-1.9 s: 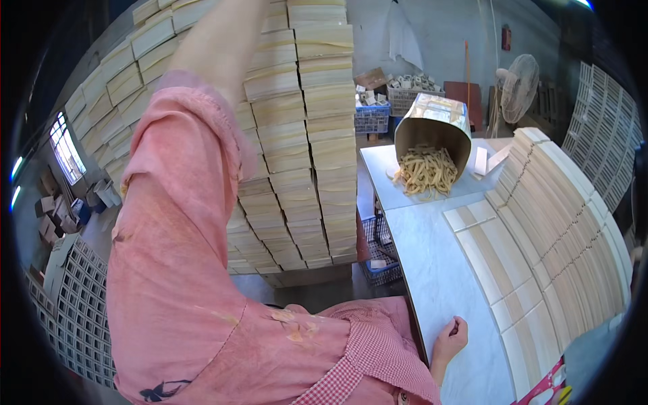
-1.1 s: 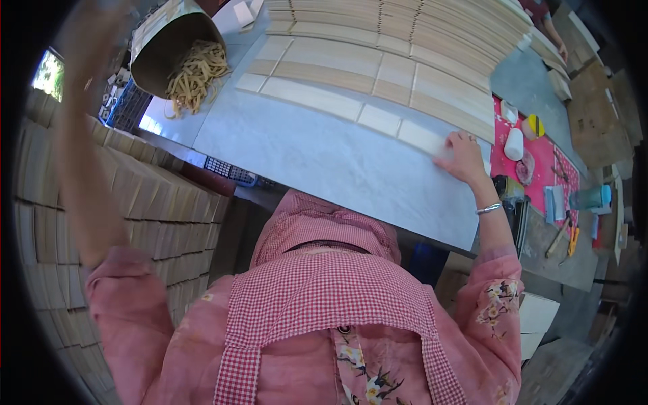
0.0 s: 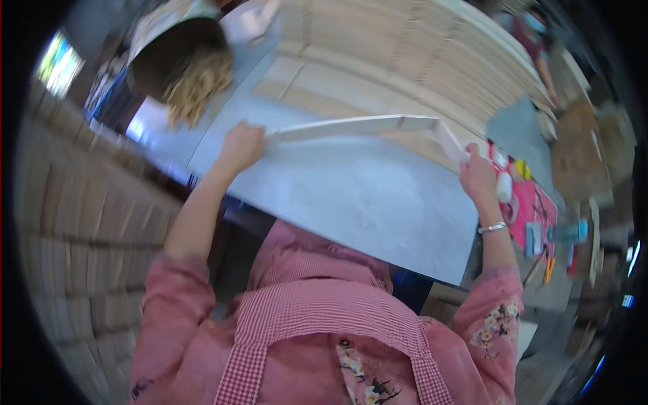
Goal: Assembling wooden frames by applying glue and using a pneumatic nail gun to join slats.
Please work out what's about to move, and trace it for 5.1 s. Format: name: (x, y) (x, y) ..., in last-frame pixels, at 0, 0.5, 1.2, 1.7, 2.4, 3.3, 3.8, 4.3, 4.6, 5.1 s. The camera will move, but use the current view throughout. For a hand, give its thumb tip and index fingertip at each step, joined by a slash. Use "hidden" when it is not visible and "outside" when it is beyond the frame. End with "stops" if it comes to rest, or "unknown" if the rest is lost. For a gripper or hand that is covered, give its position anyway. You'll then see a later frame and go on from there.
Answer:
grooved wooden strip that folds into a frame: (375, 124) (340, 161) (321, 173) (319, 170) (309, 165) (307, 169) (314, 172) (317, 170) (319, 170) (322, 171)
tan rubber band: hidden hidden hidden hidden hidden (262, 84) (317, 129) (315, 124) (329, 127) (289, 137)
left hand: (257, 143)/(255, 141) (260, 144)/(261, 132) (281, 159)/(280, 145) (277, 195)/(276, 145) (280, 193)/(275, 145) (280, 200)/(278, 148) (277, 198)/(278, 146) (276, 199)/(276, 146) (275, 201)/(276, 147) (276, 200)/(270, 142)
right hand: (463, 167)/(465, 156) (389, 195)/(386, 180) (336, 199)/(345, 195) (339, 198)/(345, 189) (279, 191)/(264, 183) (261, 97)/(264, 94) (308, 104)/(308, 101) (318, 124)/(313, 121) (326, 109)/(330, 110) (275, 142)/(279, 140)

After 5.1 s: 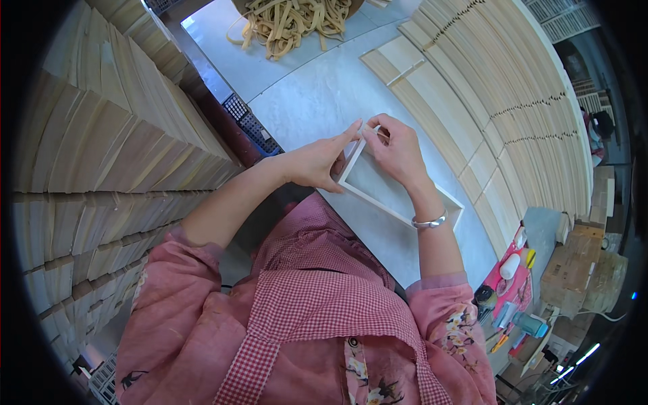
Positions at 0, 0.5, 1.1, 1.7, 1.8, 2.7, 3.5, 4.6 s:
grooved wooden strip that folds into a frame: (400, 189) (411, 191) (401, 189) (395, 187) (391, 190) (404, 200) (406, 204) (405, 206)
tan rubber band: (383, 135) (385, 146) (375, 176) hidden hidden (347, 164) hidden hidden
left hand: (334, 189)/(355, 124) (336, 192)/(364, 132) (336, 182)/(362, 133) (324, 182)/(350, 131) (323, 181)/(349, 130) (337, 167)/(342, 165) (340, 174)/(348, 162) (337, 182)/(349, 159)
right hand: (367, 132)/(369, 130) (349, 167)/(346, 157) (343, 220)/(346, 212) (442, 232)/(448, 209) (436, 237)/(443, 217) (350, 176)/(354, 182) (355, 176)/(358, 179) (447, 251)/(443, 244)

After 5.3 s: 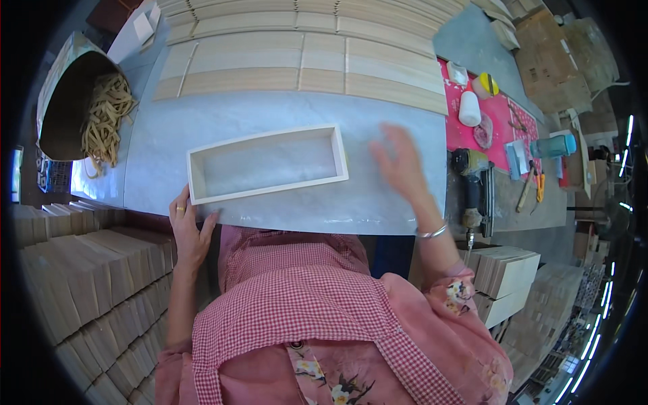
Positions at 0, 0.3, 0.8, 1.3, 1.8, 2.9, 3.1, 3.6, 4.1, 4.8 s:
grooved wooden strip that folds into a frame: (267, 163) (268, 162) (259, 162) (260, 161) (262, 163) (253, 161) (246, 157) (249, 153) (261, 165) (259, 162)
white glue bottle with red nozzle: (469, 108) (469, 108) (469, 108) (469, 108) (469, 108) (313, 135) (255, 174) (239, 175) (232, 144) (302, 135)
left hand: (214, 214)/(199, 188) (218, 212)/(197, 186) (334, 186)/(343, 145) (340, 180)/(346, 139) (339, 182)/(342, 141) (316, 213)/(316, 185) (309, 217)/(306, 193) stops
right hand: (378, 146)/(385, 128) (455, 98)/(454, 99) (345, 158)/(348, 162) (340, 140)/(341, 131) (425, 119)/(434, 106) (334, 134)/(343, 107) (268, 173)/(274, 133) (249, 181)/(251, 138) (237, 148)/(247, 110) (307, 135)/(326, 104)

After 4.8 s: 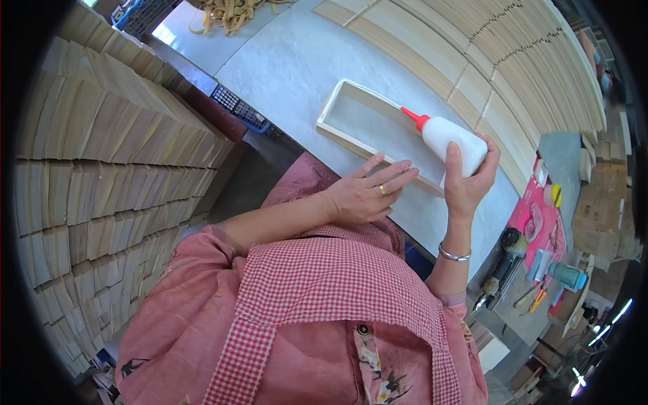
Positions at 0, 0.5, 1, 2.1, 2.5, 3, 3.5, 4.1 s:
white glue bottle with red nozzle: (451, 143) (491, 185) (497, 209) (386, 157) (433, 192) (475, 232) (494, 232) (531, 201)
left hand: (389, 206)/(398, 188) (387, 204)/(394, 189) (386, 205)/(394, 189) (382, 214)/(393, 192) (384, 212)/(395, 191) (380, 213)/(393, 191) (378, 213)/(392, 190) (367, 210)/(385, 188)
right hand: (452, 145)/(477, 135) (490, 185)/(513, 182) (496, 209)/(516, 205) (388, 160)/(417, 141) (436, 194)/(462, 181) (477, 232)/(497, 227) (496, 236)/(509, 237) (530, 201)/(532, 211)

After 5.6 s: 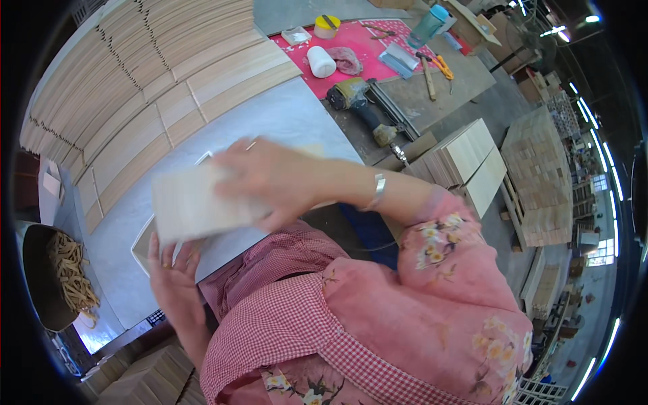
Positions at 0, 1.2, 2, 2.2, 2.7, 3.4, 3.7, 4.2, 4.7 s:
grooved wooden strip that folds into a frame: (147, 243) (187, 249) (187, 251) (187, 251) (202, 236) (203, 237) (201, 239) (201, 230) hidden
thin rectangular wooden panel: (223, 192) (169, 224) (173, 228) (173, 228) (182, 216) (183, 216) (184, 217) (184, 206) (178, 218)
left hand: (165, 257)/(163, 235) (167, 283)/(159, 280) (162, 286)/(156, 284) (162, 286)/(157, 285) (162, 289)/(157, 287) (160, 294)/(155, 294) (158, 297)/(154, 296) (203, 240)/(181, 222) (227, 208)/(205, 193)
right hand: (263, 212)/(226, 188) (220, 188)/(180, 175) (229, 195)/(189, 180) (227, 196)/(187, 181) (250, 176)/(235, 162) (252, 180)/(250, 180) (243, 182)/(242, 186) (217, 165)/(217, 161) (215, 169)/(216, 164)

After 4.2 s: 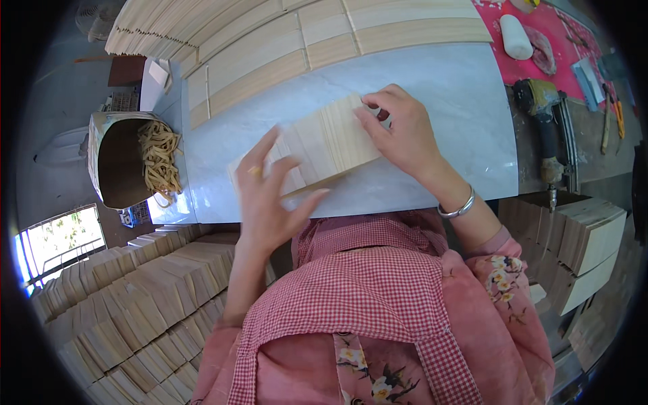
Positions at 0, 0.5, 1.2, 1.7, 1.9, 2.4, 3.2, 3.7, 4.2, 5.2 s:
thin rectangular wooden panel: (309, 148) (296, 155) (295, 149) (306, 144) (306, 144) (311, 143) (311, 147) (313, 148) (312, 153) (297, 148)
yellow and black pneumatic nail gun: (546, 127) (546, 127) (544, 113) (562, 115) (527, 120) (438, 152) (412, 126) (407, 122) (385, 79) (438, 109)
left hand: (318, 190)/(298, 166) (359, 164)/(339, 141) (360, 132)/(335, 118) (377, 122)/(356, 97) (378, 123)/(357, 99) (377, 127)/(362, 102) (377, 127)/(353, 96) (378, 130)/(355, 99) (377, 129)/(348, 96) (277, 191)/(252, 148)
right hand: (365, 113)/(367, 108) (361, 117)/(364, 112) (542, 132)/(558, 121) (552, 117)/(558, 120) (518, 131)/(528, 128) (432, 162)/(449, 146) (411, 136)/(431, 133) (405, 134)/(424, 135) (385, 90)/(415, 90) (437, 124)/(457, 120)

